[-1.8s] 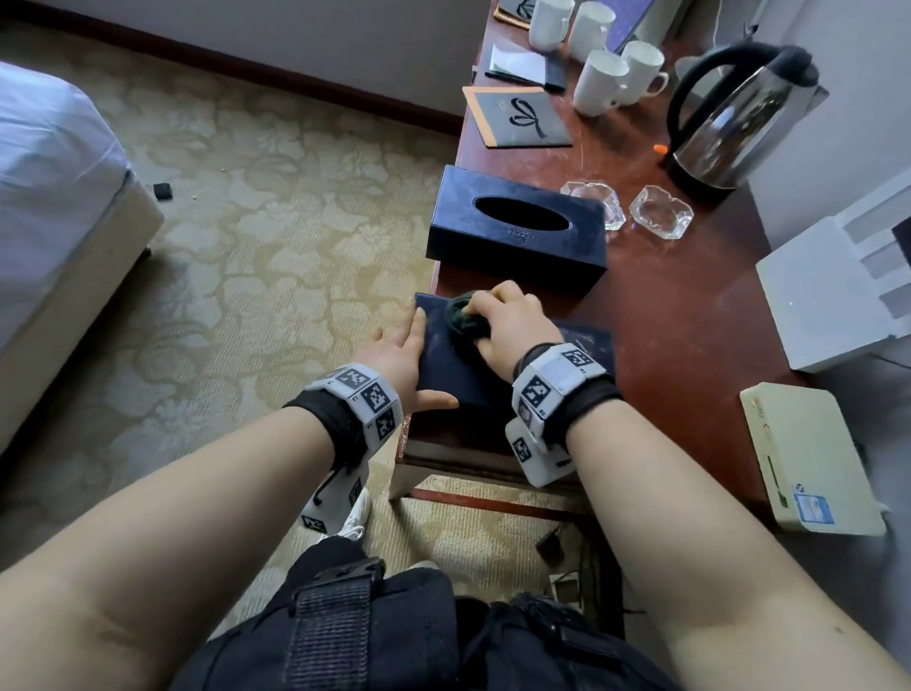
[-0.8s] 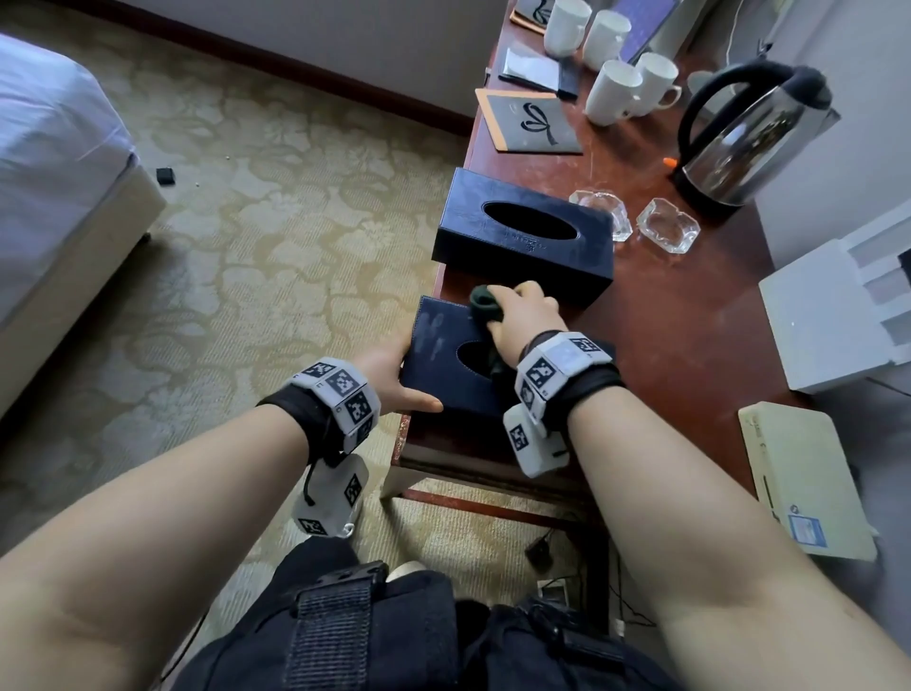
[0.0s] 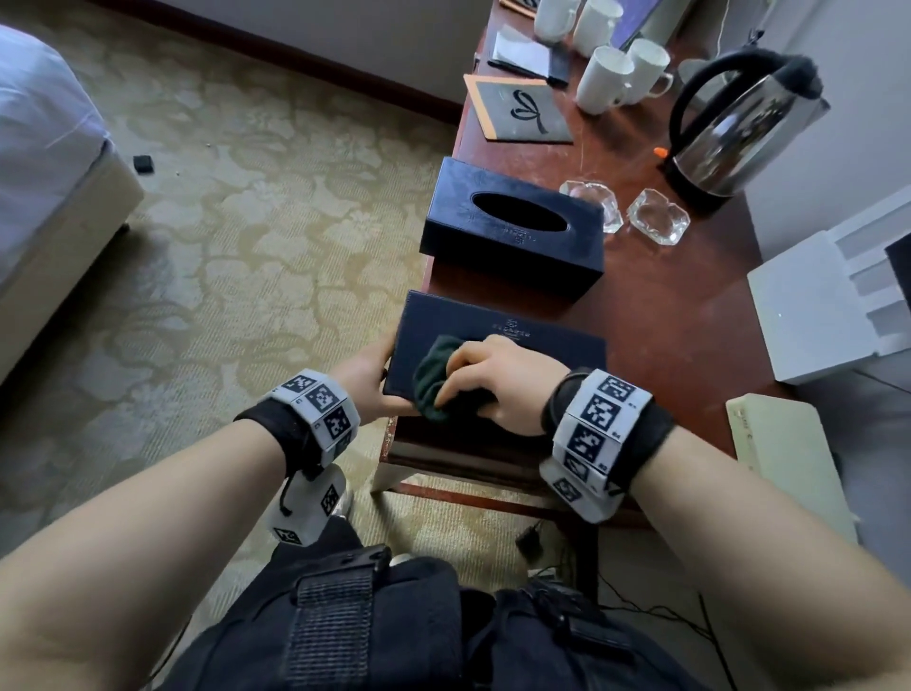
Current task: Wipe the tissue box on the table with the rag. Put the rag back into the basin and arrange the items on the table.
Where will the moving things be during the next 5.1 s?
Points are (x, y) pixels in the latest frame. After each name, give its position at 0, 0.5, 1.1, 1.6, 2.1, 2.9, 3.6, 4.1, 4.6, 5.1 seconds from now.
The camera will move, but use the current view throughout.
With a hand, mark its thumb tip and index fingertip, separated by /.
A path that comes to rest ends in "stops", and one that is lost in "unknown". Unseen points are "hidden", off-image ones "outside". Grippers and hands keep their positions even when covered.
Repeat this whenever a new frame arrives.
dark green rag: (438, 376) (585, 361) (598, 398) (411, 319) (476, 327) (189, 168) outside outside outside outside
dark blue tissue box: (498, 349) (495, 356) (486, 355) (487, 365) (482, 363) (576, 409) (576, 409) hidden hidden hidden
left hand: (427, 411)/(423, 325) (424, 407)/(410, 299) (425, 409)/(408, 314) (423, 409)/(419, 339) (428, 404)/(426, 334) (128, 151)/(151, 88) outside outside outside outside
right hand: (474, 396)/(430, 390) (625, 367)/(599, 329) (617, 388)/(603, 357) (427, 335)/(410, 305) (487, 344)/(469, 307) (162, 148)/(150, 100) outside outside outside outside

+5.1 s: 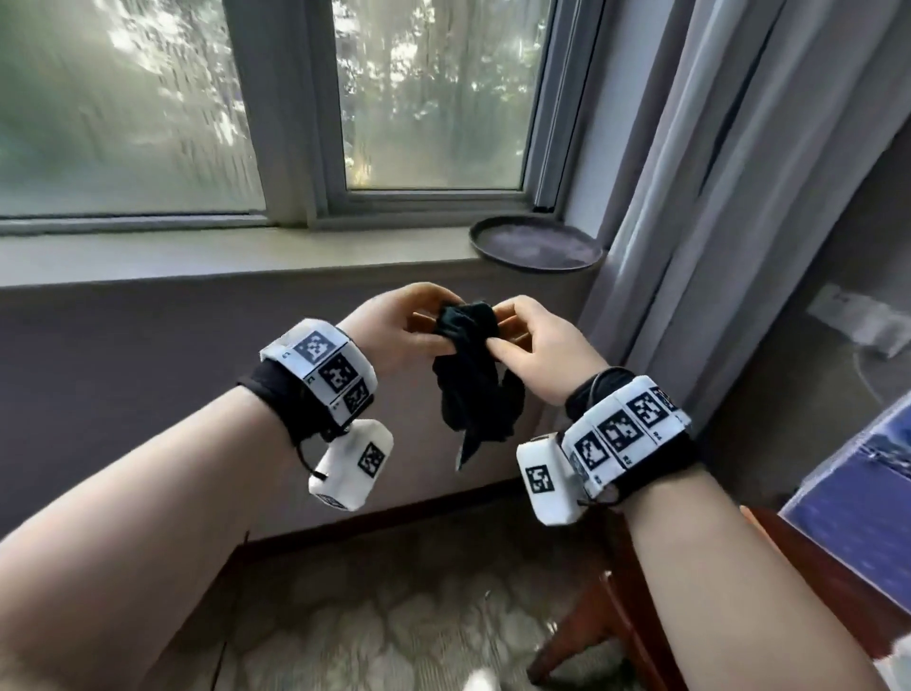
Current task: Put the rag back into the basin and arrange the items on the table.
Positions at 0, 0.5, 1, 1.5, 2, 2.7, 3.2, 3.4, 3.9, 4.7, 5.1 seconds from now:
dark green rag: (474, 376) (515, 195) (528, 189) (531, 231) (525, 231) (525, 231) hidden hidden hidden hidden hidden
purple desk calendar: (861, 513) (861, 513) (861, 513) (861, 513) (861, 513) (861, 513) (861, 513) outside outside outside outside
left hand: (451, 345)/(465, 307) (500, 173)/(509, 149) (523, 165)/(530, 148) (527, 207)/(530, 201) (534, 209)/(533, 178) (692, 365)/(707, 337) (865, 441)/(847, 410) (865, 457)/(847, 430) (889, 446)/(826, 479) (790, 506)/(805, 497) (779, 484)/(826, 493)
right hand: (485, 338)/(483, 320) (525, 168)/(524, 154) (538, 165)/(542, 155) (554, 208)/(555, 203) (567, 214)/(571, 200) (854, 413)/(887, 388) outside outside outside outside outside

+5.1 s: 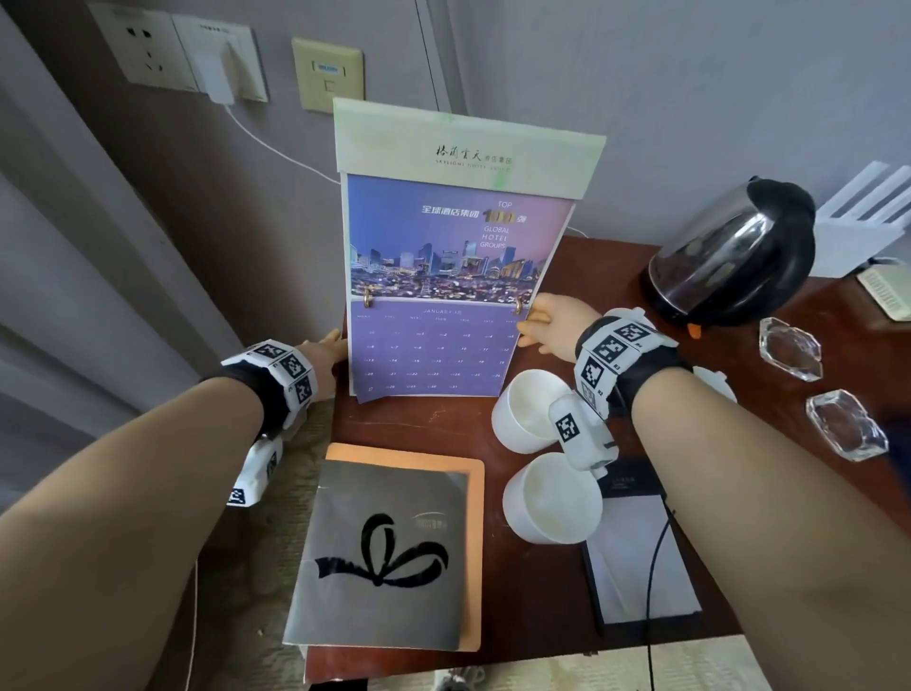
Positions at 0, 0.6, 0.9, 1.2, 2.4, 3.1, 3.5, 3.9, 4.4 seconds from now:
purple desk calendar: (453, 259) (450, 259) (445, 295) stops
grey and orange booklet with ribbon print: (734, 567) (734, 567) (734, 567) (734, 567) (765, 534) (860, 614) (766, 575) (779, 588) (809, 547)
left hand: (330, 375)/(362, 331) (337, 380)/(361, 347) (319, 406)/(313, 349) (378, 430)/(336, 348) (751, 678)/(721, 618) (818, 614)/(767, 580) (780, 667)/(749, 619) (824, 689)/(786, 622) (766, 642)/(733, 561)
right hand: (518, 323)/(511, 314) (515, 327)/(510, 323) (538, 331)/(532, 315) (590, 364)/(572, 321) (798, 637)/(758, 580) outside (899, 636)/(887, 589) (863, 660)/(881, 599) outside

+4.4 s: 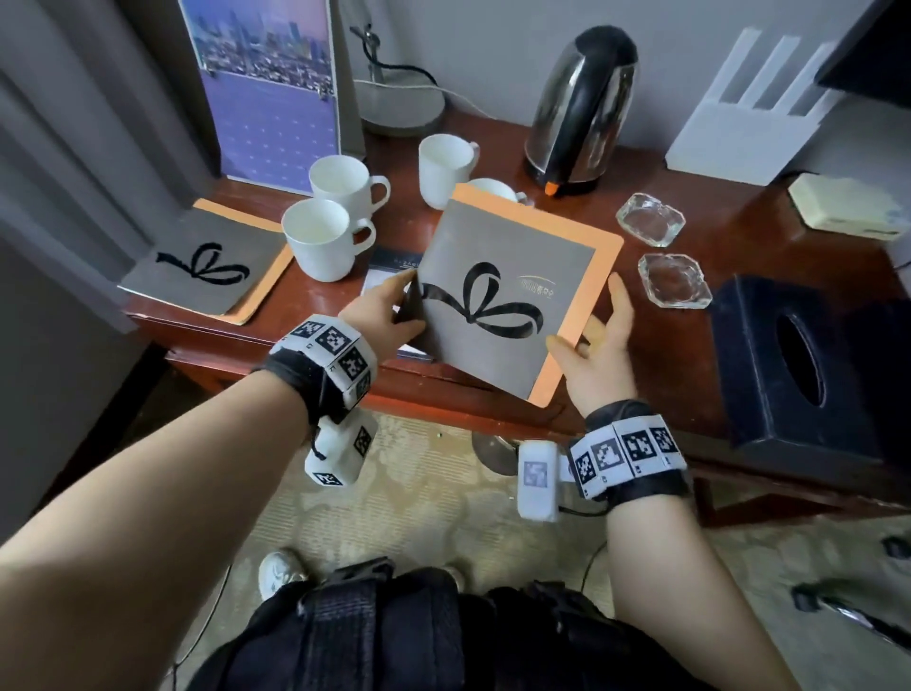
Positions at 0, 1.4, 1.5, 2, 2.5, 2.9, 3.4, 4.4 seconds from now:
grey and orange booklet with ribbon print: (510, 295) (251, 279) (248, 280) (248, 274) (245, 272) (258, 286) stops
steel electric kettle: (581, 111) (581, 111) (581, 111) (581, 111) (581, 111) (581, 111) (581, 111) (517, 107)
left hand: (417, 321)/(414, 267) (165, 266)/(163, 244) (159, 268)/(161, 247) (159, 259)/(152, 262) (154, 251)/(153, 233) (229, 148)/(239, 110) (440, 74)/(431, 37) (505, 53)/(493, 15)
right hand: (555, 345)/(603, 281) (243, 274)/(284, 236) (239, 276)/(277, 234) (247, 271)/(267, 246) (237, 277)/(266, 250) (336, 180)/(347, 172) (588, 75)/(617, 75) (571, 88)/(558, 46)

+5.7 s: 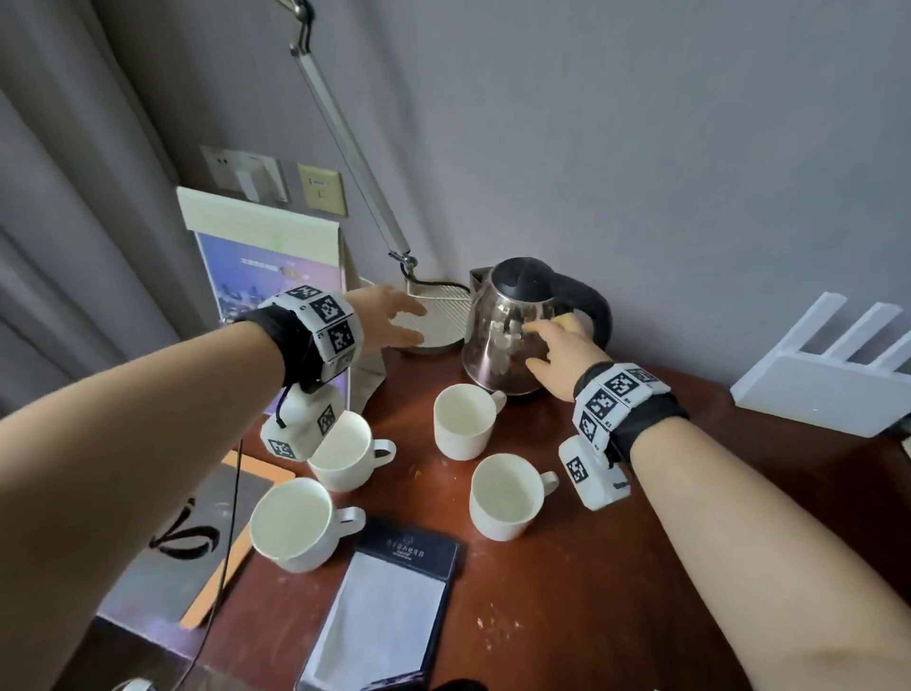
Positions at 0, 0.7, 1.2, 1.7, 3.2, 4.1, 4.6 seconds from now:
white mug: (344, 452) (350, 459) (405, 421) (448, 398) (444, 391) stops
white mug: (298, 524) (298, 524) (298, 524) (298, 524) (298, 524) (412, 469) (434, 456)
white mug: (464, 420) (457, 423) (490, 425) (497, 419) stops
white mug: (507, 496) (507, 496) (507, 496) (507, 496) (500, 503) (485, 493) (483, 484)
left hand: (421, 338)/(423, 312) (325, 483)/(384, 427) (401, 440)/(417, 395) (449, 404)/(462, 369) (336, 484)/(342, 407) (409, 482)/(423, 441) (423, 482)/(443, 407)
right hand: (528, 357)/(524, 319) (434, 439)/(451, 377) (484, 440)/(486, 384) (488, 441)/(505, 376) (470, 479)/(498, 434) (471, 520)/(500, 434) (467, 506)/(503, 435)

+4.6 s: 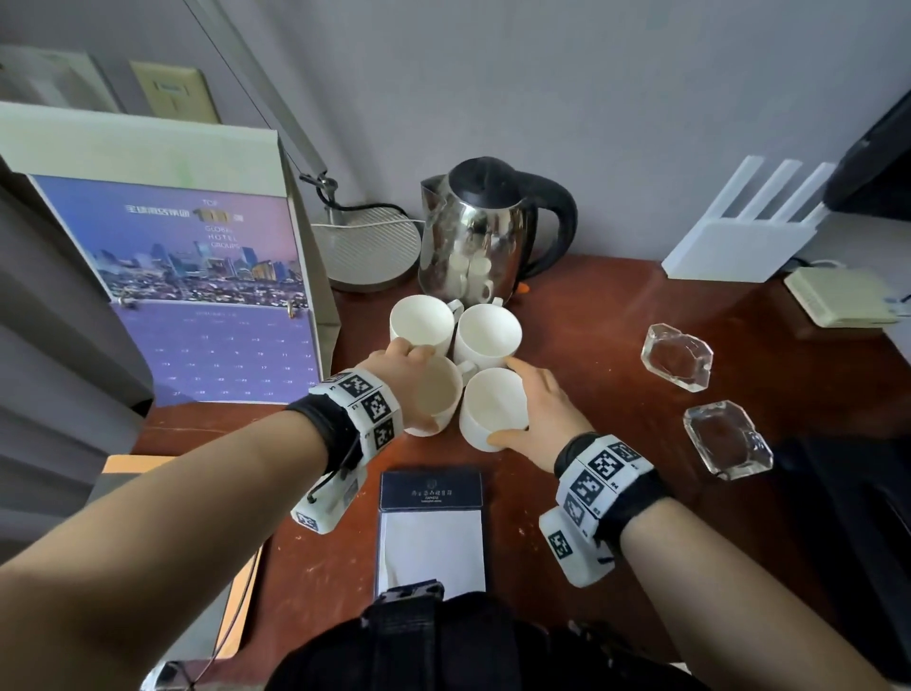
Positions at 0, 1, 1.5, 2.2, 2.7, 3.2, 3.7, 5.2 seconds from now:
clear glass ashtray: (727, 439) (727, 439) (742, 447) (703, 439) (664, 440) (662, 442) (581, 421) (577, 419)
clear glass ashtray: (676, 356) (676, 356) (676, 356) (676, 356) (675, 354) (660, 353) (595, 358) (565, 353)
left hand: (438, 426)/(431, 344) (482, 413)/(458, 330) (664, 516)/(631, 433) (670, 484)/(649, 409) (665, 486)/(657, 398) (671, 481)/(657, 401) (591, 459)/(570, 381) (575, 457)/(542, 388)
right hand: (492, 435)/(505, 357) (529, 439)/(542, 376) (745, 498)/(747, 439) (699, 450)/(711, 393) (691, 385)/(688, 363) (689, 384)/(674, 365) (631, 391)/(611, 357) (609, 376)/(604, 327)

